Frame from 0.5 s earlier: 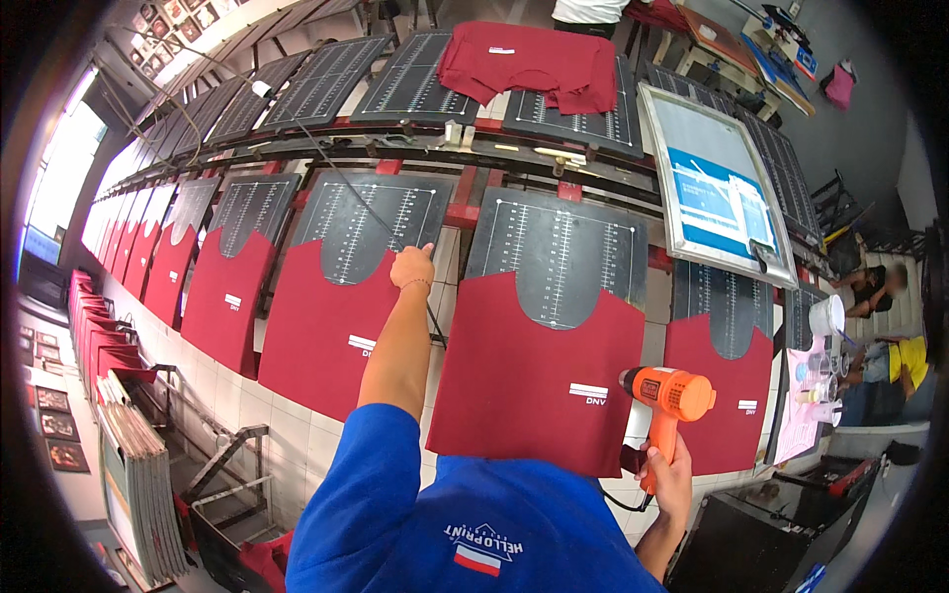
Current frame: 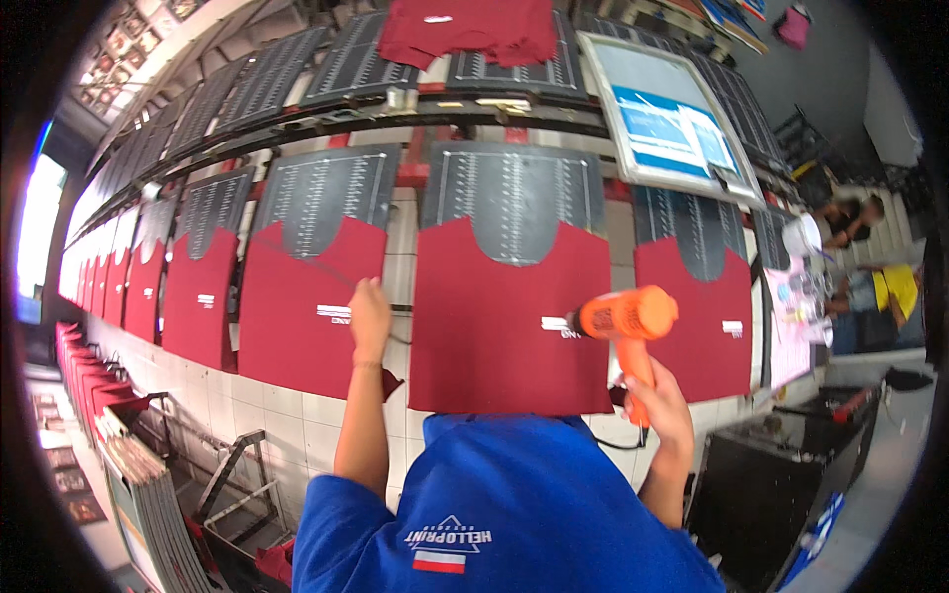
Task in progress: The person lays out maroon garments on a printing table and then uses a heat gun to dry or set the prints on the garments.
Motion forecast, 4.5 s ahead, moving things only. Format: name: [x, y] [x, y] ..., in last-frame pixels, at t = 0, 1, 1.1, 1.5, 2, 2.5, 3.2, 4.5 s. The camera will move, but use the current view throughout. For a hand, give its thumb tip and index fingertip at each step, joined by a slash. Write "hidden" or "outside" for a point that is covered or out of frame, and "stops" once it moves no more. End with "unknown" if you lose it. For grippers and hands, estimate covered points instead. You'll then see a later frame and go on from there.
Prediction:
orange heat gun: [629, 322] [578, 312] [580, 309] [582, 306] [579, 307] [588, 311] [605, 314] [617, 331]
black power cord: [363, 289] [329, 378] stops
left hand: [375, 280]/[374, 285] [338, 381]/[335, 379] stops
right hand: [629, 379]/[626, 362] [583, 365]/[581, 351] [582, 364]/[580, 350] [585, 364]/[583, 349] [580, 364]/[577, 349] [587, 366]/[587, 352] [601, 370]/[600, 362] [613, 386]/[611, 375]

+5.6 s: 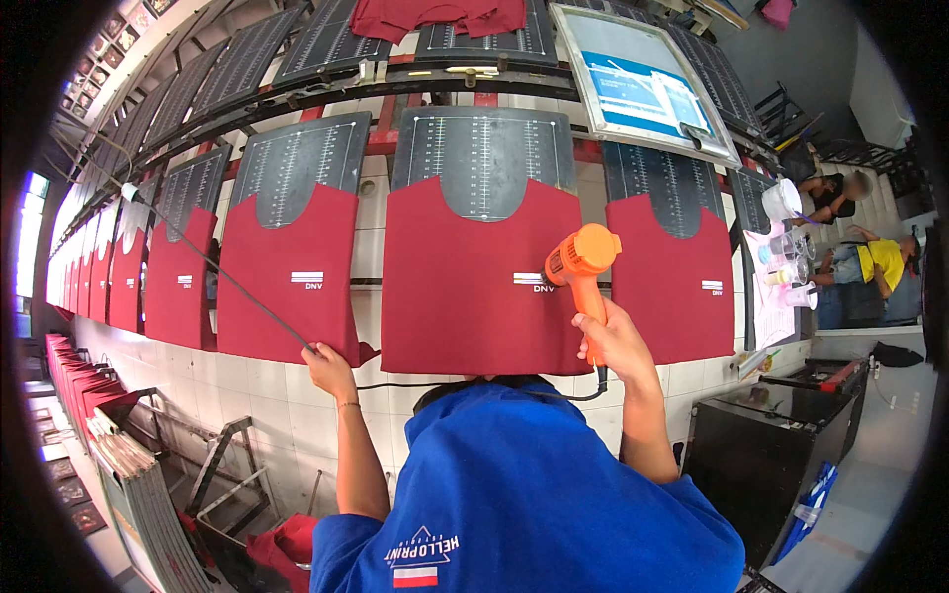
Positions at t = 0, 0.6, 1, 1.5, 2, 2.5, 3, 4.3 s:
orange heat gun: [583, 262] [526, 260] [300, 271] [258, 262] [262, 256] [262, 261] [262, 257] [287, 259]
black power cord: [308, 345] [272, 389] [201, 357] [182, 324] [194, 321] stops
left hand: [319, 344]/[317, 347] [276, 390]/[285, 384] [215, 368]/[228, 360] [186, 325]/[190, 327] [195, 319]/[197, 327] stops
right hand: [580, 315]/[578, 309] [523, 317]/[523, 306] [304, 323]/[312, 317] [254, 307]/[267, 300] [258, 303]/[269, 296] [256, 310]/[271, 299] [257, 306]/[269, 297] [282, 307]/[293, 302]

